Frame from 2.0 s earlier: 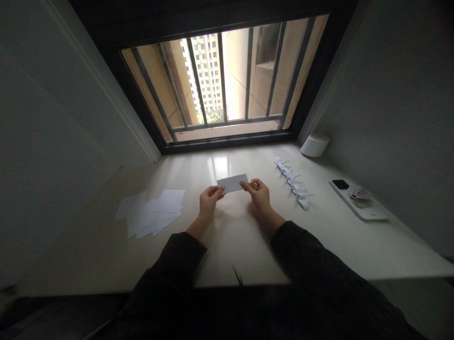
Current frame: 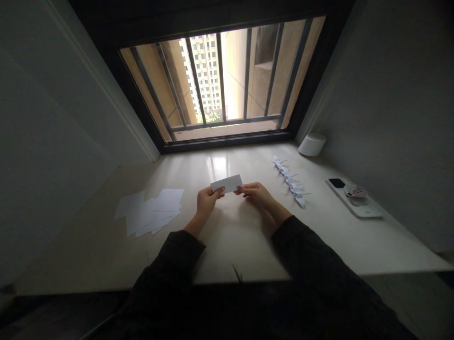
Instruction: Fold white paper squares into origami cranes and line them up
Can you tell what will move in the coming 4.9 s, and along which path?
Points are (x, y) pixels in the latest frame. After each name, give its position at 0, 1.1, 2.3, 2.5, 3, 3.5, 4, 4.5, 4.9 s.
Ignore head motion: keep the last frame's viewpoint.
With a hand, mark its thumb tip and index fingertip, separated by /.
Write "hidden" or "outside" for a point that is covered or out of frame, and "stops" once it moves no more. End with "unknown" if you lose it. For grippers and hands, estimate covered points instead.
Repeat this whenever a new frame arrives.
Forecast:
white origami paper square: (226, 184) (226, 182) (230, 180) (229, 181) (232, 184) (233, 191) (230, 185) (229, 180) (229, 181)
left hand: (224, 188)/(223, 186) (226, 190)/(227, 192) (220, 186)/(220, 192) (219, 186)/(218, 193) (222, 188)/(220, 193) (226, 190)/(230, 188) (218, 186)/(218, 191) (220, 185)/(218, 189) (219, 185)/(213, 180)
right hand: (239, 188)/(236, 191) (231, 193)/(231, 196) (239, 184)/(238, 189) (240, 183)/(242, 176) (237, 188)/(237, 184) (236, 188)/(233, 193) (242, 182)/(241, 184) (241, 182)/(241, 185) (240, 183)/(246, 181)

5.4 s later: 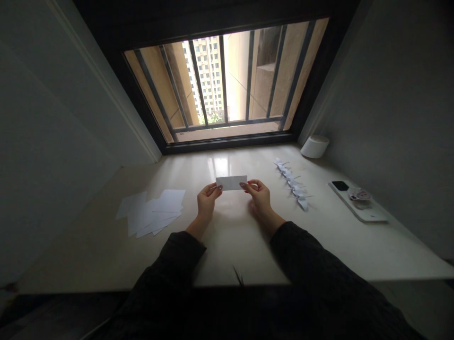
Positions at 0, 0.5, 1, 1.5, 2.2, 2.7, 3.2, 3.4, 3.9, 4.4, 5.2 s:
left hand: (221, 187)/(219, 184) (222, 188)/(219, 184) (225, 189)/(221, 188) (224, 188)/(221, 186) (222, 187)/(219, 186) (228, 191)/(227, 189) (223, 188)/(224, 190) (224, 188)/(224, 188) (223, 188)/(227, 189) (224, 188)/(228, 189) (220, 187)/(215, 177)
right hand: (243, 184)/(249, 184) (244, 184)/(250, 184) (245, 183)/(252, 181) (230, 192)/(230, 191) (239, 187)/(239, 189) (234, 193)/(235, 194) (234, 192)/(235, 195) (237, 188)/(239, 194) (244, 183)/(241, 188) stops

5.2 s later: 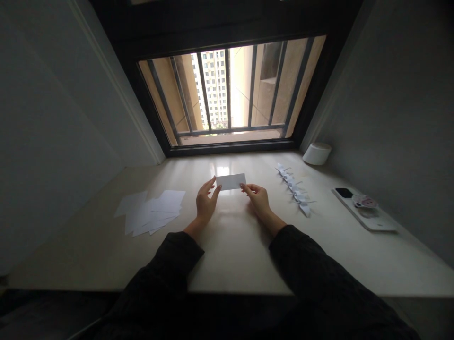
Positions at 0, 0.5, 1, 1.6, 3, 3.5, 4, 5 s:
left hand: (220, 187)/(216, 177) (221, 188)/(218, 183) (218, 186)/(218, 189) (215, 184)/(215, 187) (223, 188)/(220, 183) (219, 186)/(216, 185) (222, 188)/(222, 190) (224, 191)/(226, 185)
right hand: (243, 184)/(242, 191) (243, 185)/(242, 191) (241, 186)/(242, 179) (245, 183)/(245, 190) (245, 183)/(244, 177) (241, 186)/(242, 177) (237, 191)/(238, 180) (237, 191)/(238, 179)

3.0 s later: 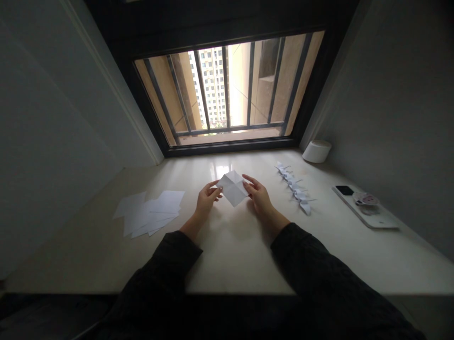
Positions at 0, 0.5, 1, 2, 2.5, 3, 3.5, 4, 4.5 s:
left hand: (222, 188)/(219, 182) (219, 186)/(215, 185) (221, 187)/(221, 189) (223, 190)/(225, 184) (231, 196)/(227, 186) (223, 190)/(223, 188) (227, 192)/(227, 192) stops
right hand: (245, 182)/(243, 175) (240, 185)/(241, 176) (237, 190)/(238, 178) (236, 190)/(237, 178) (235, 190)/(239, 179) (232, 194)/(236, 179) (232, 194)/(231, 184) (230, 198)/(230, 186) (229, 201)/(228, 187)

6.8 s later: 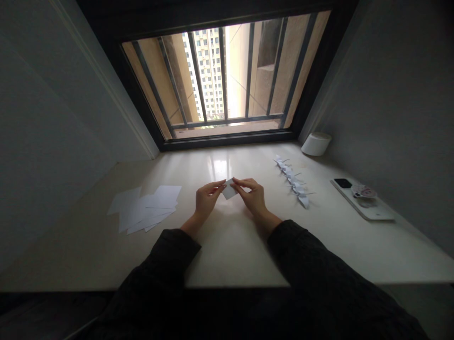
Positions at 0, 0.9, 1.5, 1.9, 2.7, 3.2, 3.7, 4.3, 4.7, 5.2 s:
left hand: (225, 187)/(225, 180) (227, 187)/(226, 185) (227, 187)/(227, 185) (226, 187)/(226, 184) (226, 188)/(226, 188) (227, 188)/(227, 191) (229, 190)/(229, 195) (226, 187)/(225, 194) (224, 184)/(223, 193) (229, 190)/(229, 189)
right hand: (234, 184)/(233, 179) (229, 188)/(229, 190) (229, 189)/(230, 192) (230, 188)/(233, 192) (237, 181)/(236, 182) (232, 185)/(233, 189) (232, 184)/(232, 190) (228, 190)/(229, 192) (230, 187)/(229, 192) (233, 184)/(235, 192)

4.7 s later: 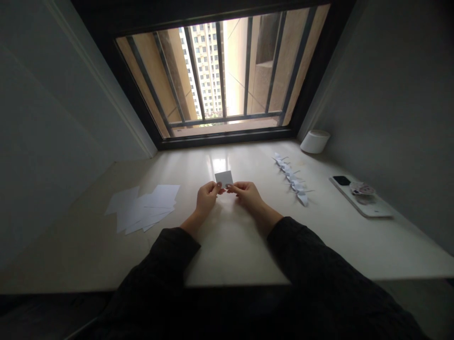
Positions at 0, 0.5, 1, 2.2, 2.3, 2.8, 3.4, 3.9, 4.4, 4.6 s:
left hand: (222, 183)/(222, 191) (227, 188)/(227, 187) (225, 186)/(227, 191) (217, 177)/(219, 181) (216, 177)/(219, 178) (224, 183)/(225, 177) stops
right hand: (228, 185)/(228, 190) (232, 183)/(233, 190) (231, 183)/(234, 190) (221, 193)/(220, 177) (222, 192)/(221, 176) (225, 184)/(227, 174) (229, 187)/(227, 179) (230, 183)/(228, 175) stops

